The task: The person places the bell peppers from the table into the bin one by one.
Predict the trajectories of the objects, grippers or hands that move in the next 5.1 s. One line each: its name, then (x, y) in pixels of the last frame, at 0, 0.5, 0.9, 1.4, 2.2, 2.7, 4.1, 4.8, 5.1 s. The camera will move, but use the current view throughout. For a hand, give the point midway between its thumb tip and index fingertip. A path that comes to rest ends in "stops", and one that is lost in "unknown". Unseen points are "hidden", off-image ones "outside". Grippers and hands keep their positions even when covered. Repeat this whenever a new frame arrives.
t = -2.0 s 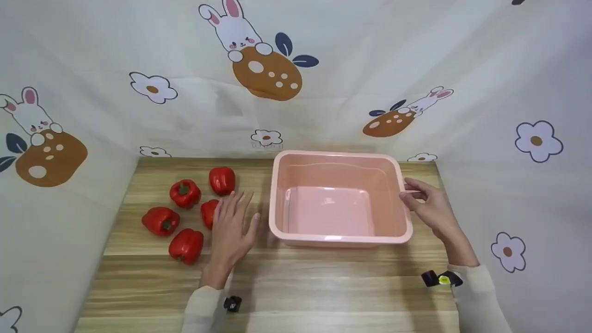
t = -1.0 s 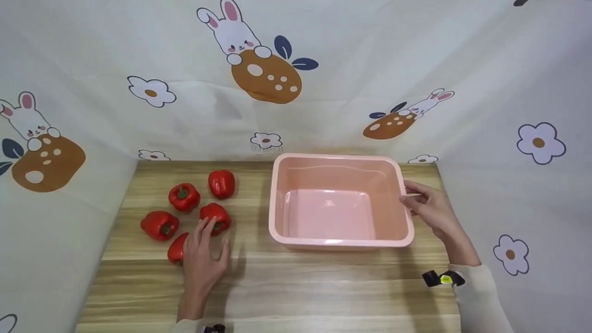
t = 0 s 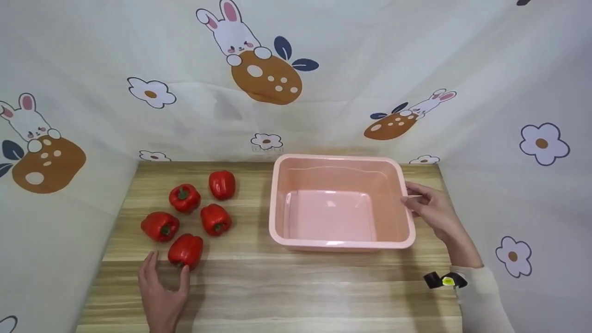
red bell pepper: (185, 250) (185, 250) (186, 249) (188, 250) (192, 252) (190, 253) (219, 227) (239, 207) (251, 199)
left hand: (170, 262) (178, 256) (184, 252) (187, 249) (191, 249) (188, 250) (218, 226) (237, 204) (252, 199)

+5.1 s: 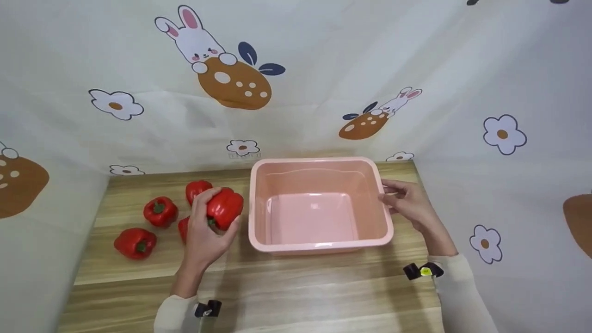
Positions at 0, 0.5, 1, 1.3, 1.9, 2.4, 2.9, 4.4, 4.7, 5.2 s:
red bell pepper: (225, 207) (246, 200) (261, 192) (270, 191) (282, 192) (289, 194) (294, 195) (278, 236) stops
left hand: (229, 207) (251, 199) (265, 192) (274, 190) (287, 194) (294, 195) (302, 194) (229, 197) (219, 203) (190, 219)

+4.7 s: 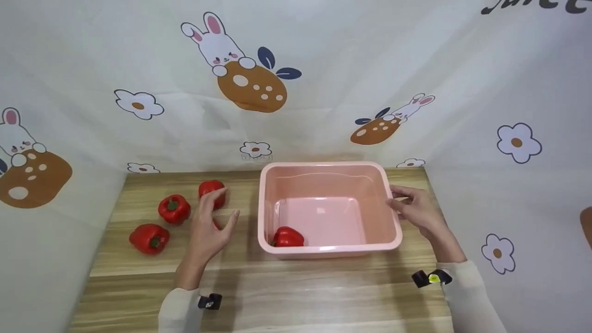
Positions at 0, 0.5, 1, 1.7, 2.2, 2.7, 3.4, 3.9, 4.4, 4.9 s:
red bell pepper: (216, 225) (216, 225) (216, 225) (216, 225) (216, 225) (204, 226) (208, 222) (209, 223) (207, 226) (203, 227)
left hand: (231, 202) (203, 217) (187, 237) (197, 236) (202, 231) (208, 227) (212, 224) (212, 224) (209, 227) (206, 225)

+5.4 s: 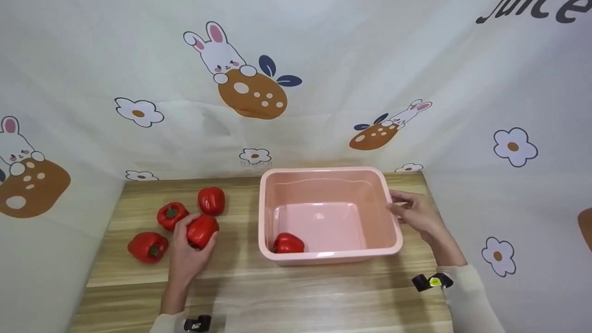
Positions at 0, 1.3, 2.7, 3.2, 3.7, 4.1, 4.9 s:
red bell pepper: (202, 230) (226, 212) (267, 198) (289, 200) (294, 200) (298, 202) (344, 236)
left hand: (204, 227) (230, 210) (271, 196) (293, 200) (300, 200) (306, 206) (302, 201)

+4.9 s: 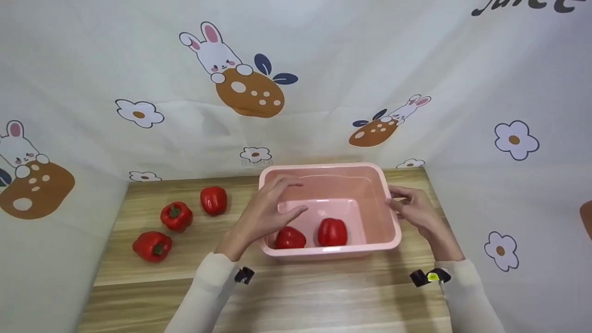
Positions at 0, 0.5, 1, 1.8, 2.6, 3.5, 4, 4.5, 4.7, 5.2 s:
left hand: (302, 199) (283, 201) (240, 211) (174, 265) (146, 277) (149, 250) (157, 240) stops

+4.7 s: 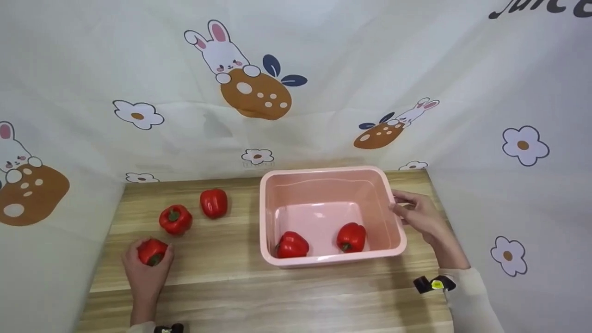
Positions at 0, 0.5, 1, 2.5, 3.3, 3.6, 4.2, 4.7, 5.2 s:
red bell pepper: (152, 252) (150, 250) (173, 244) (217, 222) (245, 210) (258, 205) (277, 202) (292, 206) (299, 207)
left hand: (156, 245) (156, 242) (179, 237) (224, 218) (253, 206) (266, 203) (287, 201) (301, 208) (309, 211)

